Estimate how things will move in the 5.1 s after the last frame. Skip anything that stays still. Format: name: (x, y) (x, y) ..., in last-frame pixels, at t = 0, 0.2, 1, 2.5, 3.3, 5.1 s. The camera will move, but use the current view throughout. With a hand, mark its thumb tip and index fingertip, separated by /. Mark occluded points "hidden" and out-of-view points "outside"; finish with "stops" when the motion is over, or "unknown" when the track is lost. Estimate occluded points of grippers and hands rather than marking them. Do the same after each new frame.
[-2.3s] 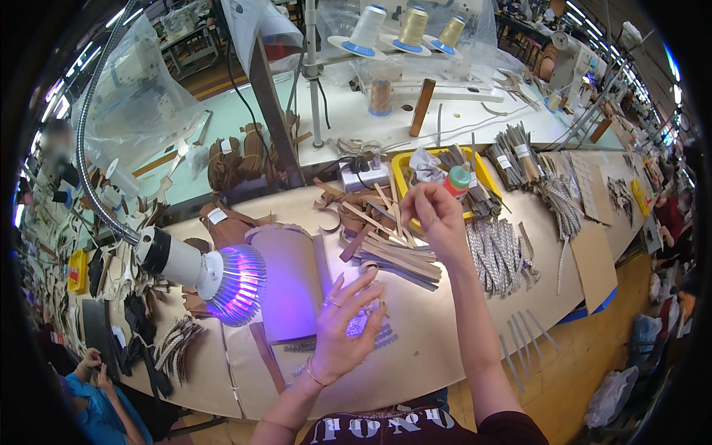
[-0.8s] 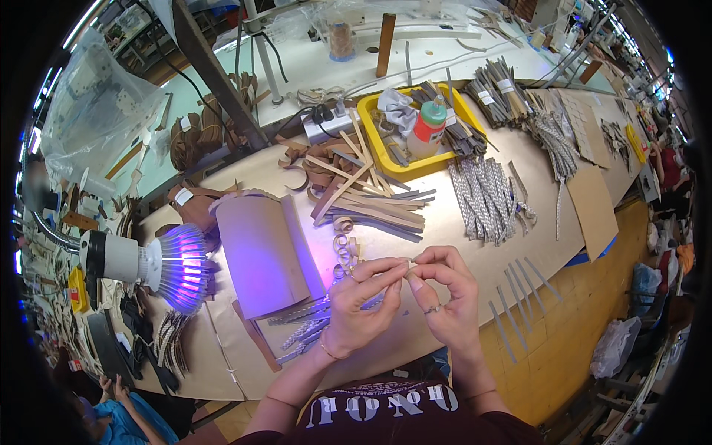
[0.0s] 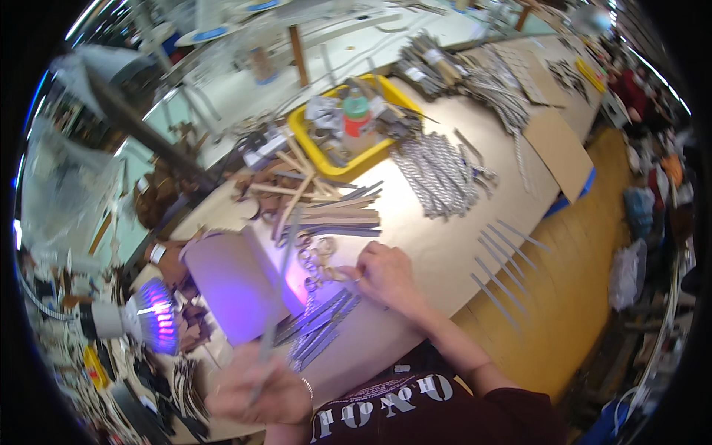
grey adhesive strip: (274, 311) (386, 286) (464, 301) hidden (469, 302) (469, 302)
grey adhesive strip: hidden hidden hidden (322, 239) (357, 289) (474, 337)
tan backing paper strip: hidden hidden hidden hidden (381, 295) (359, 312)
left hand: (246, 421)/(242, 393) (345, 334)/(337, 320) (448, 304)/(447, 279) (334, 294)/(326, 275) (368, 308)/(366, 294) (299, 293)/(308, 291)
right hand: (357, 265)/(366, 261) (399, 250)/(407, 234) (457, 309)/(454, 319) (339, 247)/(346, 251) (385, 303)/(381, 298) (513, 348)/(512, 351)

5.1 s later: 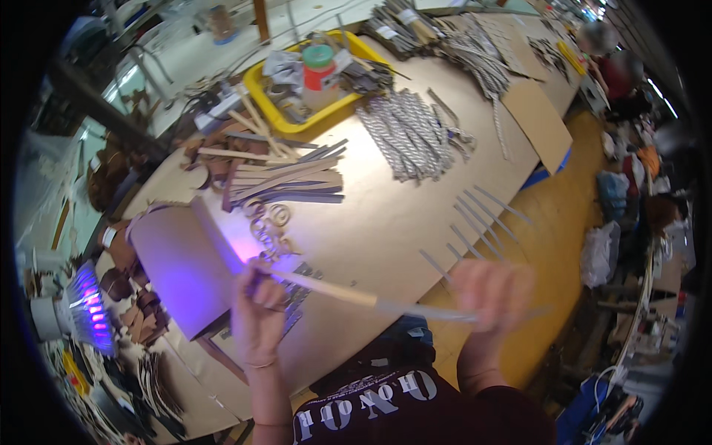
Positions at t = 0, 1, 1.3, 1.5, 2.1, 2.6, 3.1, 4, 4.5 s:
grey adhesive strip: (462, 316) (439, 273) (446, 278) (453, 282) hidden hidden hidden hidden hidden
grey adhesive strip: hidden hidden hidden hidden (237, 143) (245, 190) (310, 258) (295, 255) (296, 254)
tan backing paper strip: (323, 286) (288, 243) (288, 243) (288, 243) hidden hidden hidden hidden hidden
left hand: (251, 266)/(262, 264) (391, 279)/(402, 252) (422, 277)/(435, 248) (427, 278)/(443, 250) (338, 272)/(336, 251) (241, 256)/(223, 229) (302, 267)/(293, 251) (323, 284)/(327, 271) (325, 285)/(327, 269)
right hand: (508, 328)/(508, 332) (442, 254)/(457, 220) (449, 265)/(467, 233) (472, 285)/(492, 251) (250, 154)/(250, 144) (267, 202)/(265, 197) (327, 268)/(325, 256) (348, 282)/(348, 282) (347, 278)/(347, 277)

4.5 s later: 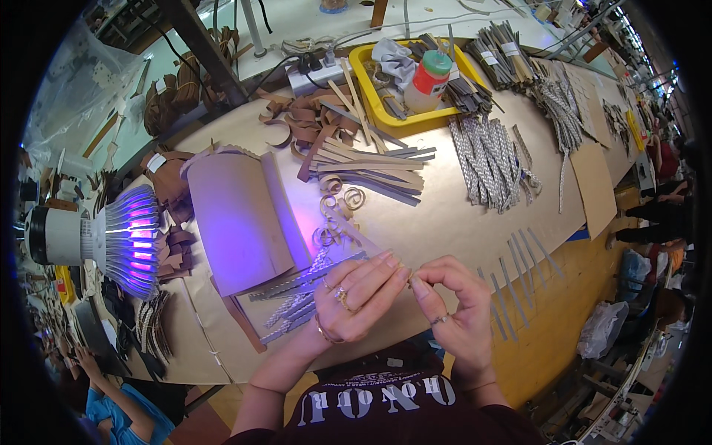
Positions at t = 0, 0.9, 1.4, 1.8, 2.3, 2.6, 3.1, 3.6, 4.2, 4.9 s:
grey adhesive strip: (373, 247) (400, 283) (565, 350) (510, 292) (456, 306) (452, 306) hidden hidden hidden hidden
grey adhesive strip: hidden hidden hidden hidden hidden hidden hidden (360, 121) (352, 129) (362, 245)
tan backing paper strip: hidden (400, 279) (295, 217) (303, 194) stops
left hand: (388, 283)/(399, 270) (382, 273)/(392, 271) (279, 205)/(285, 200) (310, 218)/(295, 204) (429, 301)/(447, 276) (425, 303)/(446, 279) (431, 309)/(458, 289) (348, 281)/(350, 264) (341, 239)/(338, 212) (343, 234)/(337, 211)
right hand: (417, 284)/(417, 283) (409, 308)/(420, 277) (601, 372)/(602, 373) (500, 283)/(507, 263) (455, 287)/(471, 262) (458, 299)/(478, 274) (489, 298)/(518, 265) (366, 132)/(373, 132) (385, 181)/(383, 184) (405, 251)/(406, 239)

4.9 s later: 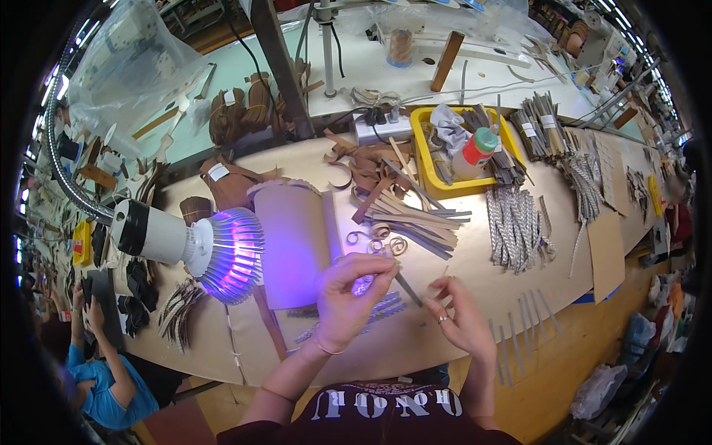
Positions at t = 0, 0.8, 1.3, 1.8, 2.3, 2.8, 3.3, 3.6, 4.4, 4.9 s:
grey adhesive strip: (406, 287) (396, 275) (407, 289) (527, 350) (476, 328) (453, 362) (467, 352) (464, 350) hidden hidden
small curl of backing paper: (444, 285) (444, 285) (444, 285) (444, 285) (444, 285) (444, 285) (444, 285) (444, 285) (410, 271) hidden
tan backing paper strip: hidden hidden (422, 291) (345, 251) (376, 278) hidden hidden hidden hidden hidden
left hand: (392, 276)/(392, 258) (401, 298)/(417, 288) (409, 300)/(415, 286) (320, 230)/(328, 227) (401, 301)/(398, 288) (443, 325)/(451, 328) (450, 331)/(474, 316) (456, 350)/(472, 331) (374, 312)/(380, 300) (391, 304)/(398, 293)
right hand: (434, 296)/(436, 286) (427, 304)/(423, 299) (424, 302)/(424, 295) (571, 348)/(559, 352) (526, 362)/(512, 361) (480, 373)/(481, 365) (481, 351)/(472, 362) (477, 347)/(472, 359) (401, 274)/(410, 254) (416, 198)/(419, 194)

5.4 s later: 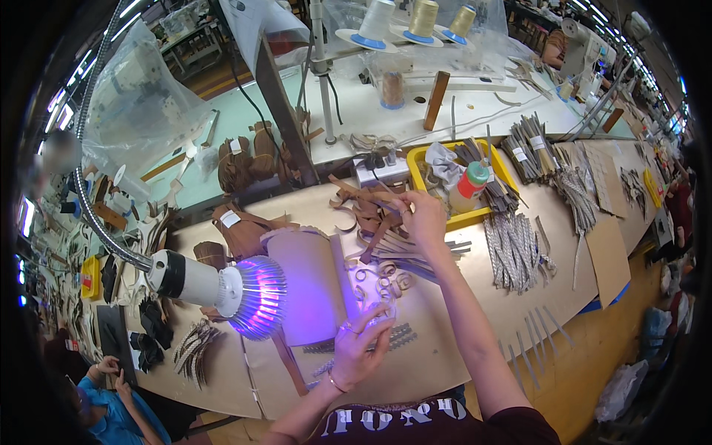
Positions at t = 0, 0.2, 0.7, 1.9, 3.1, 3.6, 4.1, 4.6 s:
grey adhesive strip: (389, 205) (431, 204) (438, 320) (455, 333) (371, 364) (460, 359) (574, 318) (566, 316)
tan backing paper strip: hidden hidden hidden (448, 332) (394, 298) hidden hidden hidden
left hand: (388, 331)/(391, 319) (388, 316)/(381, 297) (425, 326)/(426, 314) (434, 333)/(443, 325) (300, 440)/(297, 414) (444, 367)/(445, 352) (430, 346)/(437, 334) (438, 356)/(444, 341)
right hand: (401, 201)/(403, 199) (420, 207)/(425, 196) (436, 330)/(437, 326) (453, 340)/(451, 338) (402, 305)/(406, 301) (462, 351)/(459, 338) (554, 308)/(556, 321) (558, 294)/(575, 292)

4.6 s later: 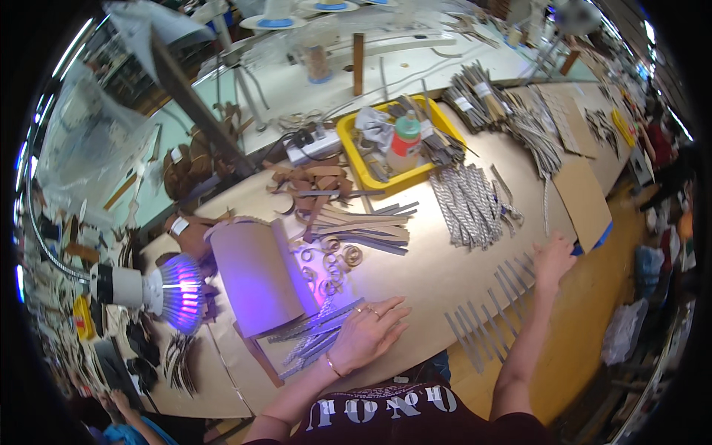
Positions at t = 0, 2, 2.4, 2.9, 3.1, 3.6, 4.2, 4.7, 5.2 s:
grey adhesive strip: hidden (393, 288) (402, 300) (397, 303) (396, 303) (393, 302) (397, 291) (413, 316) (559, 261)
tan backing paper strip: hidden (404, 300) (404, 296) (399, 300) (398, 300) (395, 300) (388, 296) (371, 297) (314, 279)
left hand: (402, 329)/(405, 311) (391, 305)/(396, 296) (389, 301)/(398, 287) (382, 303)/(393, 288) (381, 303)/(392, 288) (390, 309)/(392, 294) (378, 296)/(382, 289) (351, 280)/(360, 288) (303, 271)/(310, 272)
right hand: (531, 244)/(550, 240) (411, 311)/(407, 309) (412, 304)/(407, 302) (405, 304)/(400, 301) (406, 304)/(402, 305) (400, 306)/(401, 302) (398, 319)/(398, 309) (409, 342)/(408, 332) (552, 256)/(550, 248)

